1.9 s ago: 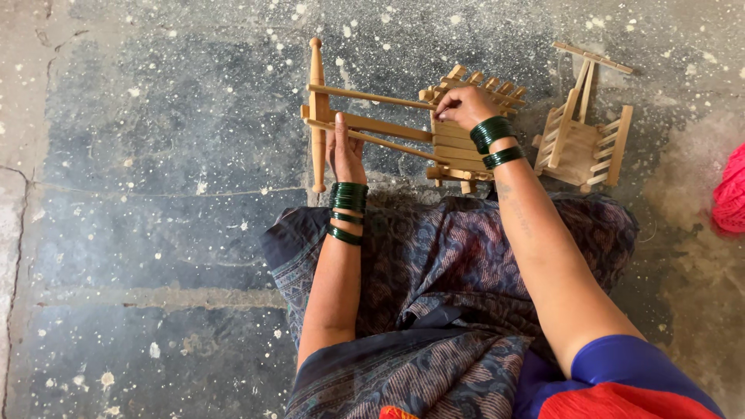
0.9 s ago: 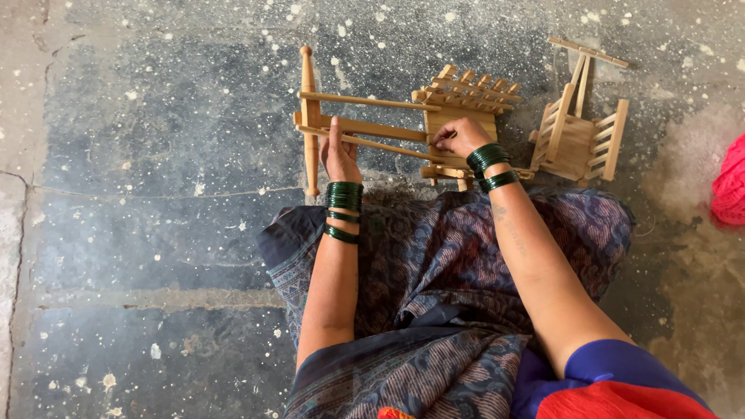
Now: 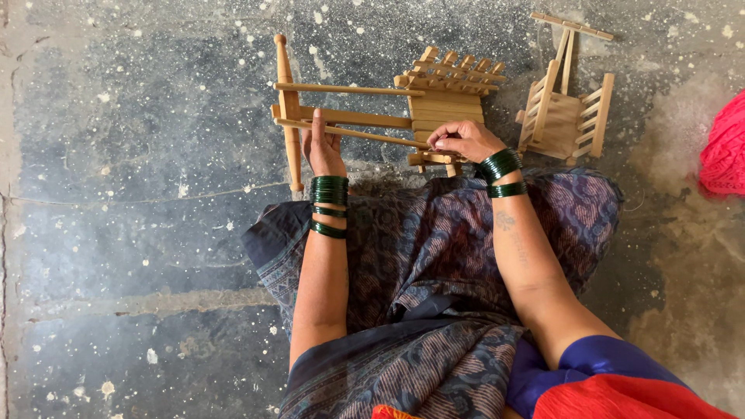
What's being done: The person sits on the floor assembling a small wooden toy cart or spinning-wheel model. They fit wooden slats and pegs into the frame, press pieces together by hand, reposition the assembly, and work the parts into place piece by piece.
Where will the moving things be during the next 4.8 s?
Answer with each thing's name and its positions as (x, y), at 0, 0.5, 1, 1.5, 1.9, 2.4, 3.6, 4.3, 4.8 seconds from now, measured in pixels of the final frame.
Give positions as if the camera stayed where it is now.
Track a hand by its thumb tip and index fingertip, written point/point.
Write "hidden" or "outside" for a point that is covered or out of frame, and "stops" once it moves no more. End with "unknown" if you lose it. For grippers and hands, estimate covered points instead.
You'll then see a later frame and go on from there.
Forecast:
left hand: (316, 112)/(317, 108) (316, 114)/(314, 108) (314, 113)/(310, 107) (314, 114)/(310, 109) (320, 118)/(313, 110) (322, 118)/(316, 110) (321, 122)/(302, 114) (322, 122)/(309, 111) (325, 120)/(318, 113)
right hand: (436, 142)/(430, 142) (453, 142)/(448, 142) (444, 163)/(441, 159) (441, 151)/(439, 150) (440, 150)/(439, 148) (447, 146)/(444, 146) (441, 70)/(443, 73) (433, 60)/(435, 63) (415, 81)/(416, 84)

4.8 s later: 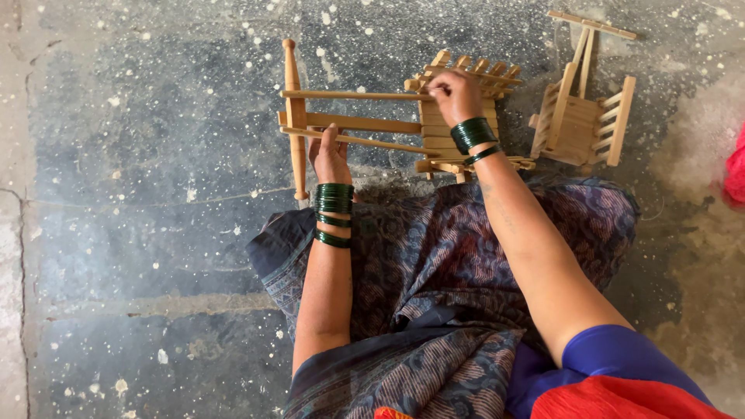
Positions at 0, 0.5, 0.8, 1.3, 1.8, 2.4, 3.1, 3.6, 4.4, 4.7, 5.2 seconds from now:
large wooden toy bullock cart: (427, 122) (428, 121) (427, 121) (427, 121) (428, 121) (423, 122) (419, 117) (412, 117) (400, 106) stops
left hand: (332, 123)/(326, 114) (332, 122)/(322, 112) (332, 121)/(323, 112) (333, 122)/(326, 113) (331, 121)/(317, 110) (333, 111)/(318, 106) (363, 116)/(326, 110) (378, 133)/(355, 126) (373, 136)/(352, 112) (373, 124)/(377, 124) (380, 127)/(384, 128)
right hand: (425, 82)/(426, 85) (463, 110)/(459, 113) (430, 119)/(425, 115) (440, 137)/(440, 133) (490, 121)/(486, 124) (477, 131)/(473, 136) (484, 131)/(482, 130) (480, 128)/(476, 128) (453, 139)/(452, 140) (407, 131)/(409, 132) (390, 132)/(388, 134)

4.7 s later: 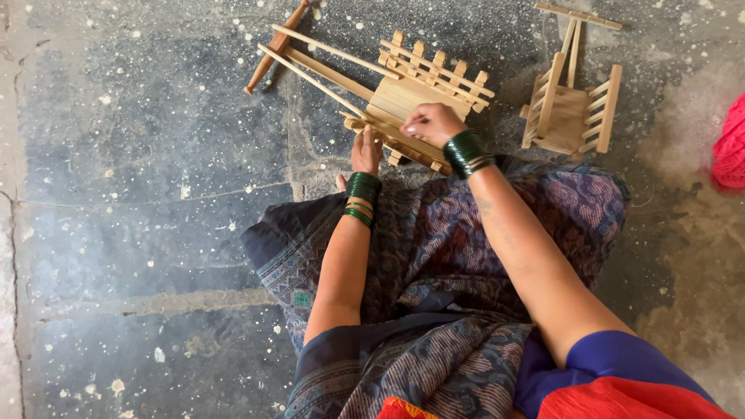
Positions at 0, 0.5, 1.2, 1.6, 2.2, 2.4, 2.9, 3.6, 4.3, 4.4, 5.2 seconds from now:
left hand: (366, 119)/(371, 120) (373, 122)/(377, 124) (373, 122)/(375, 121) (377, 124)/(343, 118) (380, 127)/(354, 112) (379, 127)/(347, 119) (375, 127)/(346, 117) (383, 128)/(354, 119) (413, 142)/(363, 117) (413, 143)/(365, 116) (388, 143)/(375, 124)
right hand: (400, 125)/(402, 126) (383, 127)/(381, 128) (394, 141)/(391, 139) (361, 122)/(357, 122) (348, 117)/(343, 118) (368, 128)/(363, 126) (411, 152)/(408, 151) (431, 154)/(428, 153) (428, 147)/(425, 146) (426, 147)/(423, 147) (426, 155)/(424, 152)

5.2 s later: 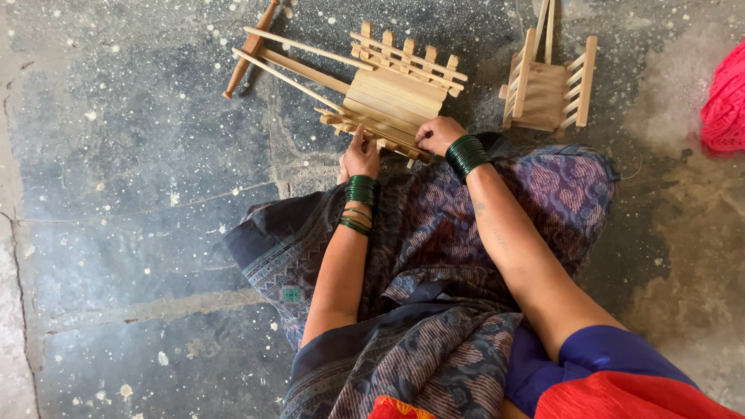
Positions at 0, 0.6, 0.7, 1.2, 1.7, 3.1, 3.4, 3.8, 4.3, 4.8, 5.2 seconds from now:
left hand: (374, 136)/(360, 118) (375, 133)/(367, 117) (374, 134)/(368, 117) (374, 127)/(365, 117) (375, 127)/(374, 124) (381, 133)/(381, 130) (383, 136)/(383, 131) (384, 136)/(384, 131) (385, 137)/(385, 132) stops
right hand: (412, 145)/(411, 141) (415, 141)/(414, 141) (417, 146)/(416, 145) (416, 143)/(414, 142) (426, 103)/(428, 97) (417, 84)/(409, 91) (437, 99)/(426, 106) (431, 108)/(422, 113) (426, 91)/(423, 95) (394, 75)/(396, 71) (393, 81)/(387, 77)

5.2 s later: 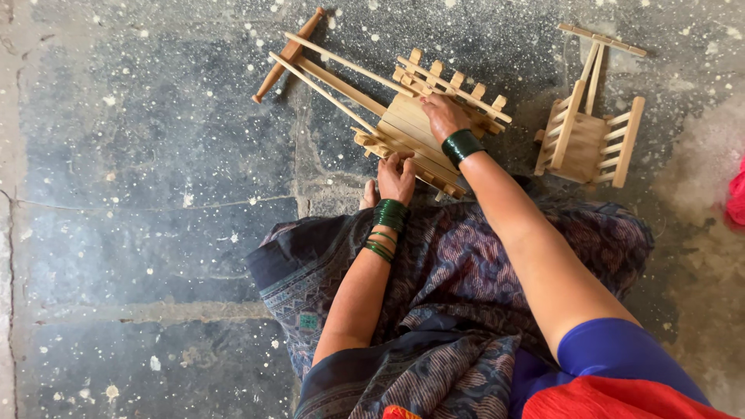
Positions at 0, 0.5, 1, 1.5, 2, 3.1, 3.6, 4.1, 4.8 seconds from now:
left hand: (409, 161)/(409, 155) (409, 157)/(410, 151) (411, 156)/(412, 151) (413, 155)/(413, 150) (411, 154)/(412, 148) (413, 153)/(413, 147) (411, 156)/(405, 135) (408, 164)/(381, 127) (408, 159)/(361, 135)
right hand: (424, 103)/(417, 97) (467, 134)/(460, 132) (432, 120)/(419, 111) (425, 116)/(399, 98) (475, 151)/(443, 142) (475, 152)/(436, 146) (425, 140)/(403, 132) (401, 137)/(379, 126) (427, 148)/(417, 154)

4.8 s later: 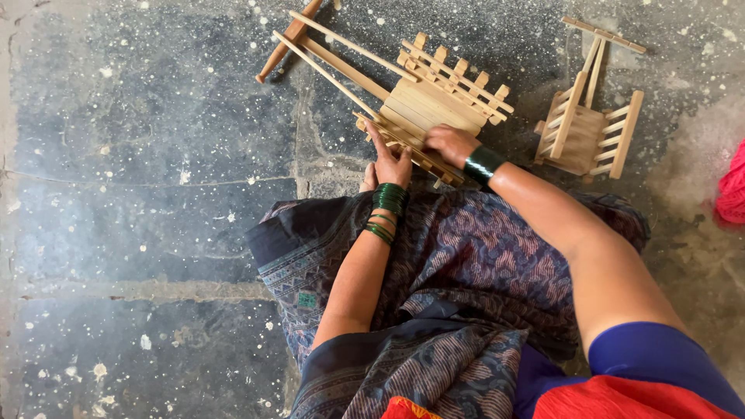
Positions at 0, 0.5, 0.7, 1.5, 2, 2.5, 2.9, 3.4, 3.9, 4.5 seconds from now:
right hand: (426, 138)/(416, 144) (385, 119)/(384, 125) (409, 131)/(403, 138) (470, 132)/(460, 140) (500, 100)/(493, 104) (502, 104)/(503, 100) (492, 117)/(497, 111) (495, 110)/(498, 105) (481, 130)/(483, 124) (464, 130)/(465, 127)

